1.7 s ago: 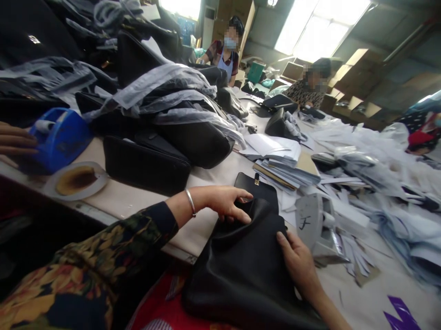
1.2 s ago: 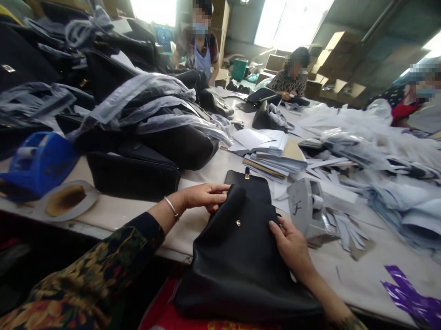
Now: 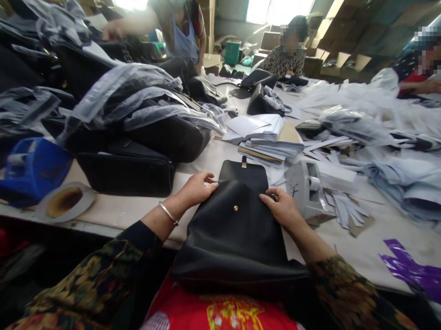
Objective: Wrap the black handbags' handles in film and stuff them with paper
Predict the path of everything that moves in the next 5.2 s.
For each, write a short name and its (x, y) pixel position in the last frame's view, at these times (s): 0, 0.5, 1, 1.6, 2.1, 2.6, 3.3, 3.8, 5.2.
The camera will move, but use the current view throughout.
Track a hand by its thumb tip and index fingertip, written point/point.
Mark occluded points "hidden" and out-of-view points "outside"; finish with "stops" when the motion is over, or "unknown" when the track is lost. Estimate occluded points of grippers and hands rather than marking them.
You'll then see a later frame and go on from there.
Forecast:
black handbag with gold clasp: (236, 233) (239, 226) (241, 226) (237, 225) (238, 229) (233, 240) (232, 239) (234, 238) (240, 214)
left hand: (218, 183)/(216, 176) (217, 208)/(217, 206) (219, 201)/(211, 199) (238, 244)/(239, 205) (236, 231)/(243, 211) (275, 240)/(283, 244) (300, 230)/(282, 223) (300, 226)/(282, 220) (282, 205)/(269, 201)
right hand: (261, 193)/(264, 192) (240, 239)/(234, 221) (194, 284)/(192, 286) (243, 234)/(244, 200) (295, 284)/(283, 256) (308, 305)/(306, 300) (289, 275)/(298, 252) (295, 265)/(301, 279) (272, 255)/(269, 258)

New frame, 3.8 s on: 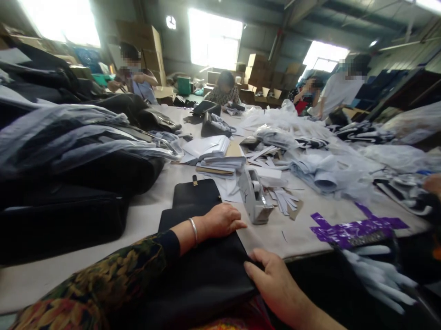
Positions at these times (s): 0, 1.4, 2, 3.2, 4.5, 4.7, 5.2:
black handbag with gold clasp: (200, 261) (205, 234) (201, 261) (204, 249) (196, 227) stops
left hand: (248, 227)/(237, 227) (236, 213)/(227, 212) (230, 211)/(226, 210) (205, 275)/(210, 229) (196, 255)/(206, 229) (197, 256)/(207, 229) (196, 244)/(206, 230)
right hand: (246, 263)/(253, 274) (229, 263)/(230, 267) (203, 250)/(202, 245) (215, 237)/(209, 226) (203, 152)/(205, 154) (190, 153)/(192, 153) (181, 161)/(183, 161)

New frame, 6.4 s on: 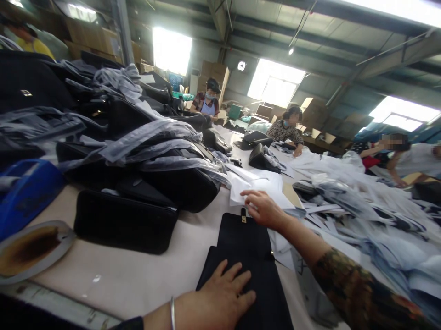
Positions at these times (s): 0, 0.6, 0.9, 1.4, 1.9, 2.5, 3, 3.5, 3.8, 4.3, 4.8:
white tissue paper sheet: (255, 192) (254, 256) (260, 274) (249, 273) (251, 282) (271, 258) (258, 277) (259, 284) (256, 273) (256, 272) (242, 255)
left hand: outside/(256, 297) (250, 319)/(244, 302) (240, 310)/(251, 273) (238, 310)/(237, 310) (237, 305)/(230, 306) (240, 303)/(241, 307) (234, 287)/(243, 278) (237, 298)/(236, 302) (234, 296)/(235, 300) (234, 291)/(236, 297) (232, 281)/(229, 286)
right hand: (249, 205)/(247, 207) (236, 286)/(231, 288) (247, 320)/(244, 329) (282, 319)/(284, 329) (242, 288)/(243, 285) (266, 254)/(266, 259) (259, 289)/(254, 295) (263, 239)/(262, 239) (253, 258)/(250, 251) (243, 199)/(238, 199) (237, 185)/(237, 184)

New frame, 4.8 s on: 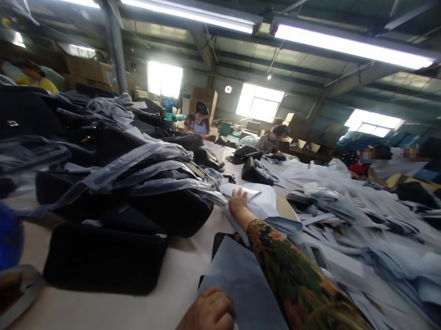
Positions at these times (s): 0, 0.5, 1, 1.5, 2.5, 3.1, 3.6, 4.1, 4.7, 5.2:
white tissue paper sheet: (241, 284) (249, 288) (253, 298) (249, 291) (249, 329) outside outside outside outside (252, 329)
left hand: (232, 320)/(230, 327) (234, 325)/outside outside outside outside/(275, 306) outside/(262, 292) outside/(266, 320) outside/(266, 316) outside/(260, 317) outside
right hand: (232, 202)/(232, 201) (252, 191)/(249, 190) (270, 201)/(263, 200) outside outside outside/(251, 287) outside/(264, 284) outside/(249, 301) outside/(243, 317) outside

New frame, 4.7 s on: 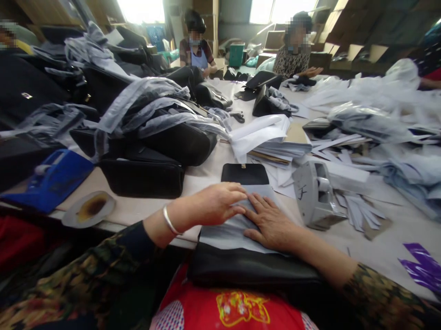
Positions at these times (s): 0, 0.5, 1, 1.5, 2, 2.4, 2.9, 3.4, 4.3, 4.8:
white tissue paper sheet: (241, 220) (246, 213) (244, 210) stops
left hand: (242, 212)/(246, 201) (247, 236)/(256, 210) (244, 253)/(260, 216) (240, 262)/(258, 218) (240, 226)/(254, 217) (242, 226)/(252, 213) (244, 223)/(251, 200) (242, 223)/(253, 209) (240, 231)/(254, 212) (244, 244)/(259, 216)
right hand: (244, 234)/(238, 206) (262, 248)/(249, 219) (278, 257)/(260, 230) (278, 181)/(268, 175) (277, 110)/(278, 107) (240, 144)/(236, 146) (245, 146)/(243, 145) (254, 147)/(246, 139) outside unknown

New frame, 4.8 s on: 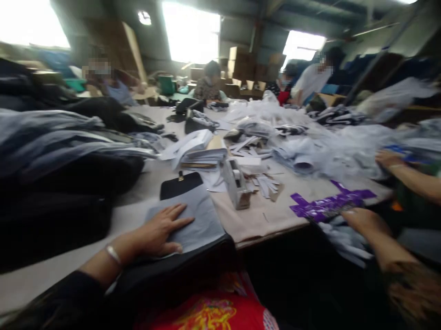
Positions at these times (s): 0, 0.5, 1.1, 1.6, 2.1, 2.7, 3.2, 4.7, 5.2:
black handbag with gold clasp: (181, 231) (181, 231) (181, 231) (181, 231) (181, 231) (181, 231) (181, 231) (181, 231) (196, 238)
white tissue paper sheet: (185, 222) (185, 222) (185, 222) (185, 228) (183, 235) (186, 231) (186, 230) (180, 234) (180, 234)
white rolled paper stick: (286, 193) (212, 167) (171, 202) (163, 203) (163, 202) (169, 205) (172, 204) (170, 205) hidden
left hand: (180, 252)/(192, 220) (177, 260)/(190, 222) (173, 259)/(186, 221) (174, 256)/(187, 219) (173, 214)/(174, 201) (179, 220)/(183, 202) (179, 221)/(184, 202) (178, 238)/(178, 201) (178, 239)/(179, 202)

